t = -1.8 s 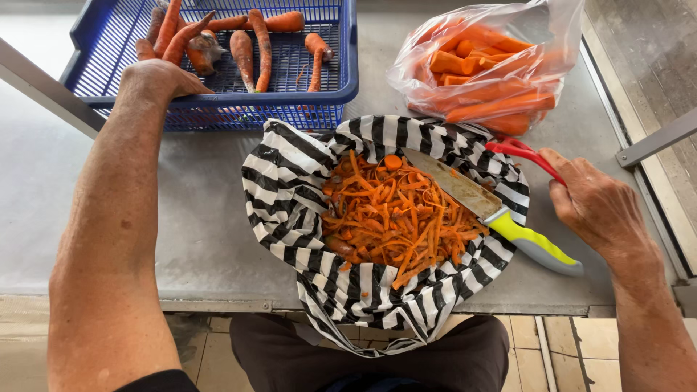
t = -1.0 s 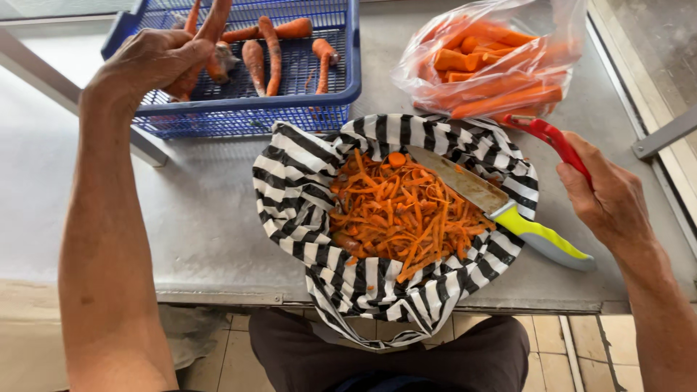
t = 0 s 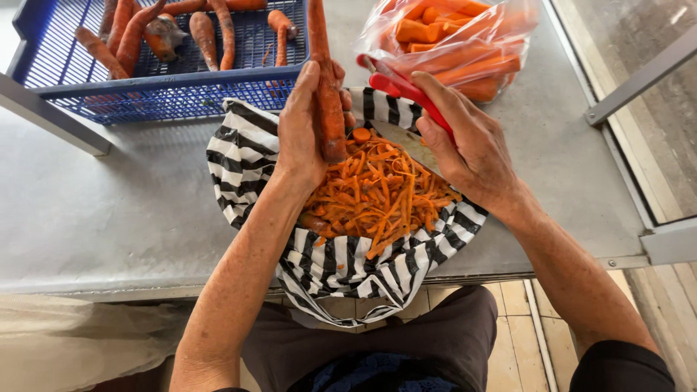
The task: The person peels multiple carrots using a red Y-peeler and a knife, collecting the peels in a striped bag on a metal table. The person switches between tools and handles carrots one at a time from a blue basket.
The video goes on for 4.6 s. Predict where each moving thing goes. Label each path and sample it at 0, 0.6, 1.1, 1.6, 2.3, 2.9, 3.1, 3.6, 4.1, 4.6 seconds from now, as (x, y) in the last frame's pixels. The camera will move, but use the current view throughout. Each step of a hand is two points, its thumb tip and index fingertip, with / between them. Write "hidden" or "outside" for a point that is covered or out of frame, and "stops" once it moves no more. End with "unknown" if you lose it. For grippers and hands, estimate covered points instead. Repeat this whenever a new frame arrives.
long orange carrot: (326, 78) (316, 80) (232, 67) (301, 95) (269, 87) (230, 76) (260, 81) (310, 83) (257, 84) (199, 79)
red Y-peeler: (414, 94) (360, 106) (342, 178) (364, 144) (353, 155) (353, 162) (360, 149) (362, 133) (349, 150) (346, 168)
left hand: (310, 64)/(338, 71) (306, 71)/(331, 59) (191, 48)/(217, 39) (280, 67)/(313, 73) (242, 64)/(270, 63) (180, 53)/(219, 58) (224, 56)/(261, 60) (299, 72)/(324, 78) (220, 67)/(245, 65) (131, 48)/(178, 46)
right hand: (418, 122)/(419, 72) (385, 133)/(374, 90) (363, 188)/(341, 160) (385, 165)/(376, 126) (371, 179)/(362, 144) (375, 186)/(360, 153) (386, 171)/(373, 136) (383, 162)/(374, 126) (376, 180)/(358, 144) (373, 194)/(354, 157)

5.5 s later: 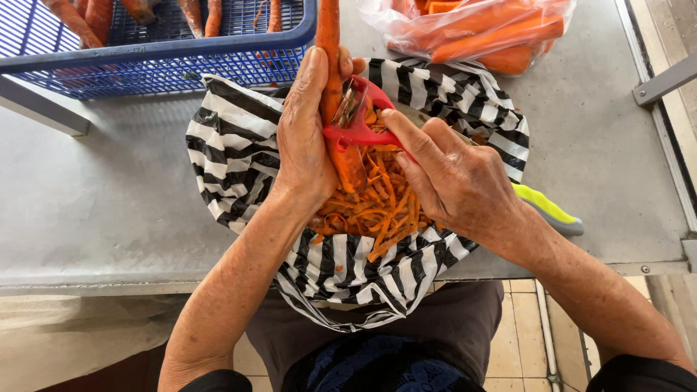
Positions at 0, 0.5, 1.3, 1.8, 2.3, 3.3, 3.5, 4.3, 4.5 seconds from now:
long orange carrot: (332, 98) (266, 82) (300, 94) (304, 86) (218, 85) (271, 87) (268, 86) (293, 86) (272, 89)
red Y-peeler: (378, 123) (364, 153) (391, 143) (374, 148) (355, 174) (369, 155) (369, 154) (372, 153) (365, 162)
left hand: (309, 60)/(345, 70) (213, 32)/(253, 34) (263, 43)/(303, 54) (275, 43)/(309, 60) (140, 18)/(196, 38) (215, 36)/(253, 56) (211, 36)/(251, 54) (253, 39)/(284, 50) (230, 44)/(265, 53)
right hand: (403, 156)/(395, 109) (393, 186)/(374, 143) (418, 171)/(409, 126) (399, 178)/(387, 140) (388, 196)/(365, 162) (397, 185)/(378, 149) (395, 186)/(379, 148) (394, 183)/(382, 147) (391, 191)/(375, 155)

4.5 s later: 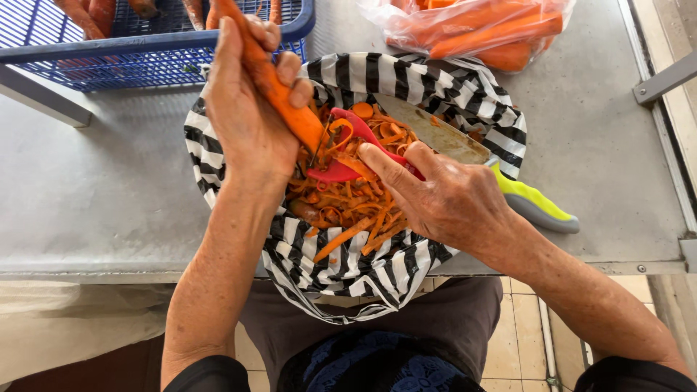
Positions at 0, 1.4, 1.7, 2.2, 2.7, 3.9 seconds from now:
long orange carrot: (266, 78) (313, 92) (315, 97) (299, 91) (233, 68) (269, 59)
red Y-peeler: (359, 154) (383, 133) (382, 116) (350, 120) (340, 139) (383, 154)
left hand: (223, 33)/(258, 42) (293, 34)/(329, 42) (289, 35)/(327, 48) (256, 25)/(293, 32) (155, 8)/(203, 8) (212, 1)/(268, 9)
right hand: (386, 183)/(369, 146) (409, 161)/(397, 114) (403, 151)/(396, 97) (378, 156)/(361, 102) (374, 173)/(351, 119) (411, 179)/(388, 129)

